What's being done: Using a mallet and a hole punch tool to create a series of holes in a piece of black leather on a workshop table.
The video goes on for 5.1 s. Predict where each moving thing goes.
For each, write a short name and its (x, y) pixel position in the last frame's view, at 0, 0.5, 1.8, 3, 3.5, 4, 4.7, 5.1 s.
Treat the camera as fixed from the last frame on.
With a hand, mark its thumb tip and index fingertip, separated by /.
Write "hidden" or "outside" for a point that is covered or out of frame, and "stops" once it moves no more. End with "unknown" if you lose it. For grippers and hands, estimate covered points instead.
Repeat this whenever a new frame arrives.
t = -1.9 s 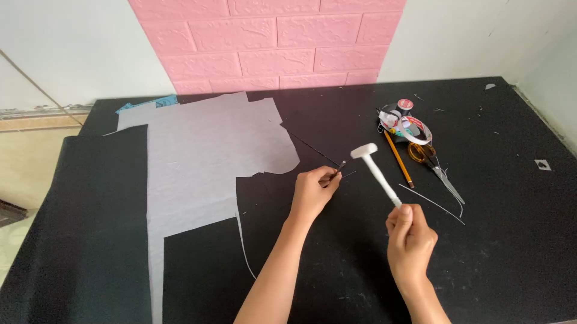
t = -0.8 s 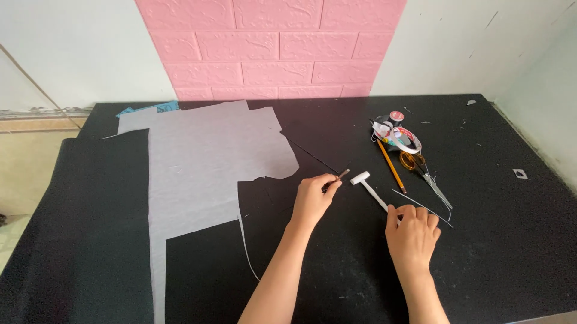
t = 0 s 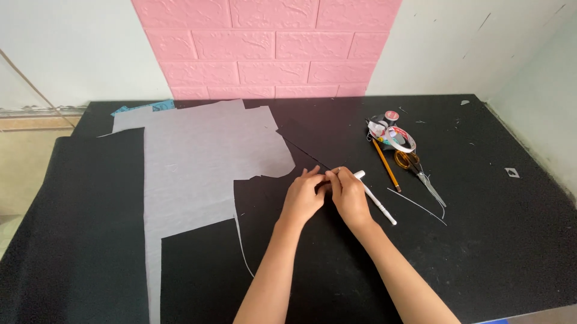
metal hole punch: (328, 176) (332, 171) (334, 171) (333, 172) (334, 172) (333, 173) (333, 165) (336, 169)
left hand: (326, 187)/(330, 181) (315, 181)/(320, 172) (319, 183)/(319, 175) (318, 183)/(319, 175) (319, 183)/(319, 175) (319, 183)/(320, 174) (338, 170)/(337, 163) (339, 177)/(338, 171)
right hand: (328, 174)/(329, 181) (326, 168)/(330, 180) (327, 170)/(330, 175) (325, 174)/(333, 181) (325, 174)/(333, 181) (325, 174)/(332, 182) (370, 186)/(375, 182) (389, 208)/(397, 210)

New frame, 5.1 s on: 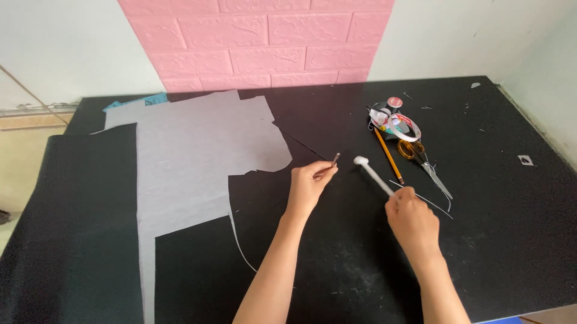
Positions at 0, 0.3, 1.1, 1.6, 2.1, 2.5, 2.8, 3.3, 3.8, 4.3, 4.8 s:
white mallet: (380, 181) (415, 155) (377, 177) (376, 177) (370, 177) (373, 177) (371, 177) (377, 177) (378, 176) (374, 176) (379, 176)
left hand: (337, 170)/(336, 164) (335, 173)/(335, 168) (335, 172)/(334, 176) stops
right hand: (391, 201)/(399, 203) (400, 184)/(383, 183) (384, 213)/(381, 225) (385, 214)/(379, 223) (381, 214)/(377, 223) (384, 213)/(380, 223) (380, 213)/(376, 221) (386, 215)/(382, 225) (388, 215)/(383, 222) (384, 213)/(381, 221) (391, 216)/(384, 222)

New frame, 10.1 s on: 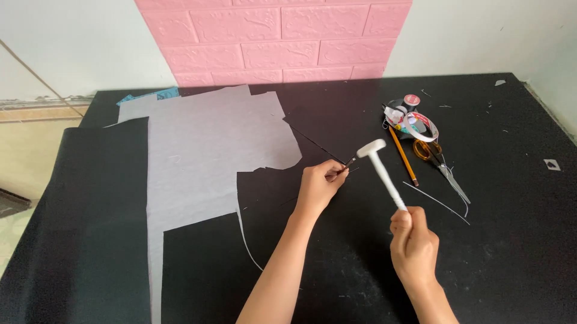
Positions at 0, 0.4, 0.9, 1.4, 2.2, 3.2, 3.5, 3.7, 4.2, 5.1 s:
white mallet: (388, 182) (394, 183) (383, 184) (392, 183) (393, 178) (377, 166) stops
left hand: (347, 172)/(346, 175) (347, 172)/(346, 173) (348, 173)/(347, 174) (347, 172)/(347, 174) (347, 173)/(347, 173) (347, 173)/(347, 170) (343, 173)/(345, 171) (330, 170)/(342, 161) (325, 169)/(334, 165) (331, 171)/(338, 169)
right hand: (405, 215)/(396, 221) (411, 217)/(401, 222) (403, 217)/(395, 222) (410, 218)/(401, 222) (407, 208)/(402, 211) (358, 172)/(374, 162) (337, 163)/(341, 171) (342, 165)/(347, 177) (340, 164)/(347, 180) (340, 161)/(347, 173)

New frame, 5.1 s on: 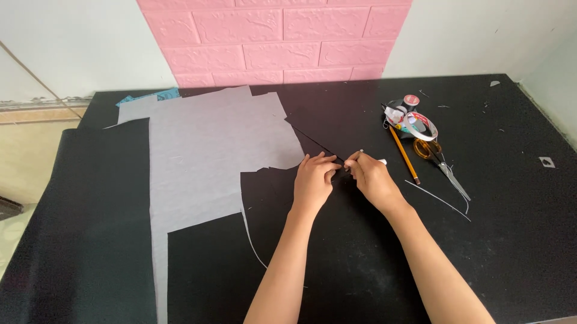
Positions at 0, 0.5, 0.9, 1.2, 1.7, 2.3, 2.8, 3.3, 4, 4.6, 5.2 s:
white mallet: (383, 162) (383, 162) (383, 162) (383, 162) (383, 162) (396, 181) (411, 170) (398, 175) stops
left hand: (333, 170)/(340, 168) (334, 170)/(342, 168) (333, 170)/(341, 169) (332, 170)/(341, 167) (356, 159)/(357, 151) (355, 169)/(354, 162) (353, 173)/(355, 166) stops
right hand: (344, 160)/(350, 172) (344, 161)/(352, 173) (342, 162)/(351, 173) (342, 161)/(351, 173) (352, 163)/(351, 174) (404, 202)/(411, 207) (406, 202)/(400, 207) (405, 208)/(403, 215) stops

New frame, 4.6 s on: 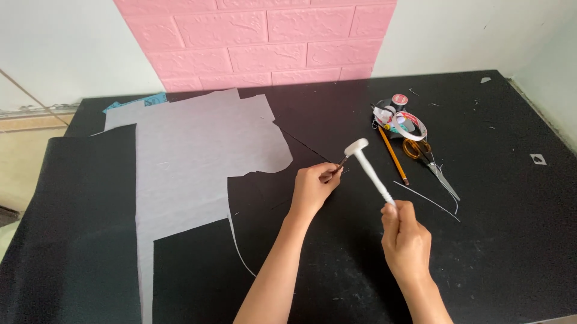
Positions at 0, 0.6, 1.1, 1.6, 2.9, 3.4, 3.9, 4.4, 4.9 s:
white mallet: (375, 178) (378, 178) (382, 178) (381, 179) (379, 178) (382, 179) (389, 179) (379, 180) (383, 179)
right hand: (388, 211)/(387, 214) (392, 210)/(390, 214) (397, 211)/(391, 214) (394, 209)/(390, 213) (395, 210)/(392, 210) (399, 211)/(394, 211) (403, 210)/(397, 210) (395, 211)/(391, 211) (399, 210)/(394, 211)

